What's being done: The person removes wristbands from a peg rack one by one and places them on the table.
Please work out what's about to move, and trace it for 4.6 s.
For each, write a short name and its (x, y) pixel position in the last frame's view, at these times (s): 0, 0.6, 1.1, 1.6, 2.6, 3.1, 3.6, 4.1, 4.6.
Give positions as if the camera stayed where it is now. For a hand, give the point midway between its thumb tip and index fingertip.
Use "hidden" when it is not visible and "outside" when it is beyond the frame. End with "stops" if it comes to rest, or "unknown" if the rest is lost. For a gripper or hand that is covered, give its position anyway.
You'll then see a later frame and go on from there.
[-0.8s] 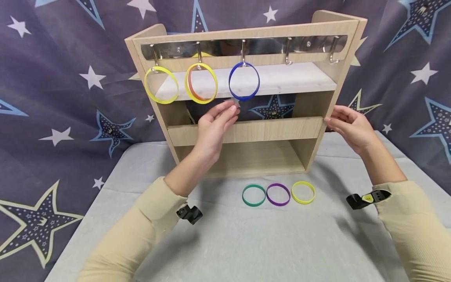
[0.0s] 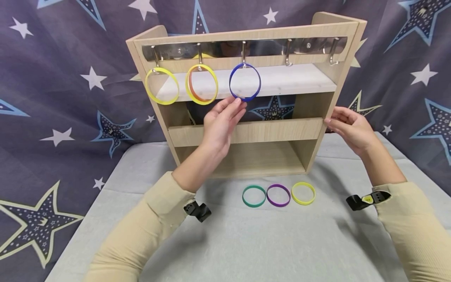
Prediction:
blue wristband: (245, 82) (246, 80) (248, 77) (248, 88) (240, 135) (237, 159) (232, 174) (227, 182) (227, 189)
left hand: (233, 98) (234, 92) (232, 90) (232, 99) (223, 140) (221, 159) (216, 174) (212, 181) (212, 188)

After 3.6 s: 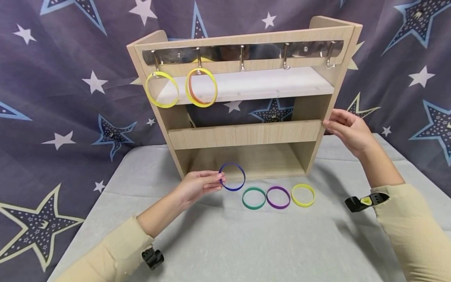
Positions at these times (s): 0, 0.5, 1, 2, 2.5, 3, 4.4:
blue wristband: (232, 176) (226, 184) (227, 190) (231, 200) stops
left hand: (215, 176) (211, 183) (212, 190) (217, 199) (215, 198) (210, 181) (191, 106)

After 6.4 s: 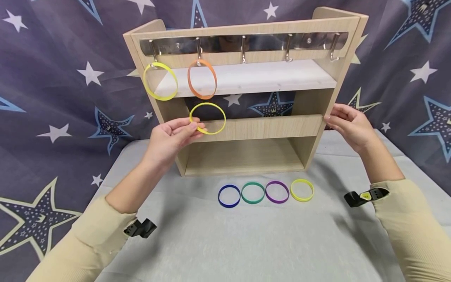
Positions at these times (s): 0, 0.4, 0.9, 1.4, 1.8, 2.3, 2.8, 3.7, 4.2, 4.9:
yellow wristband: (208, 118) (213, 138) (211, 157) (212, 170) (209, 179) (206, 191) (205, 195) stops
left hand: (192, 124) (197, 141) (195, 157) (196, 170) (195, 179) (192, 190) (192, 195) (185, 174) (186, 154) (189, 118)

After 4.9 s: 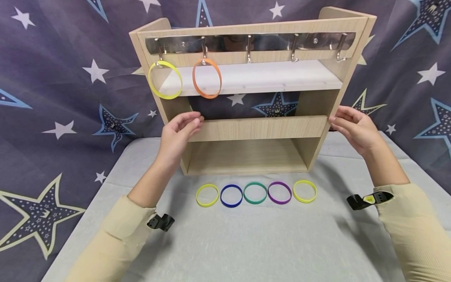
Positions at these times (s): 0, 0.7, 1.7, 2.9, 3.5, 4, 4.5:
orange wristband: (207, 78) (207, 79) (207, 76) (207, 105) (210, 121) (212, 133) (208, 143)
left hand: (193, 117) (194, 95) (193, 85) (191, 110) (193, 126) (194, 136) (192, 145)

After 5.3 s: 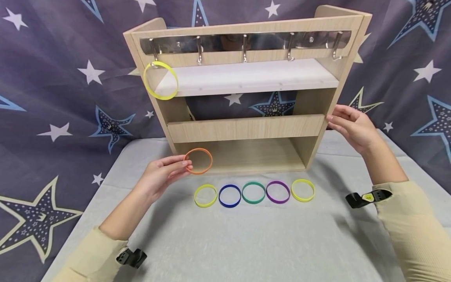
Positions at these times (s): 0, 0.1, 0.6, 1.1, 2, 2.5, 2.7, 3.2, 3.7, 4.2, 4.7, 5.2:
orange wristband: (199, 161) (197, 163) (192, 173) (187, 186) (184, 195) stops
left hand: (182, 160) (181, 161) (176, 171) (171, 182) (168, 197) (165, 186) (167, 170) (161, 133) (161, 112) (148, 92) (146, 85) (140, 76)

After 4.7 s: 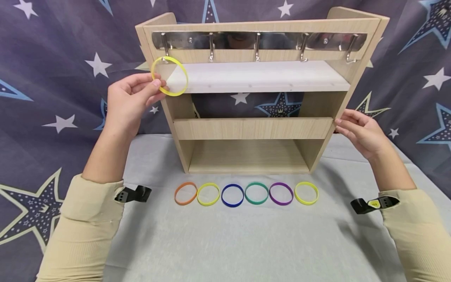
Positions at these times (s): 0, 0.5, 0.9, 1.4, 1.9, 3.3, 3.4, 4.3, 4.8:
yellow wristband: (170, 76) (167, 70) (157, 65) (153, 73) (150, 81) (175, 146) (176, 151) (167, 178) (165, 186)
left hand: (156, 81) (150, 71) (141, 69) (138, 79) (135, 85) (157, 145) (158, 150) (154, 176) (150, 186)

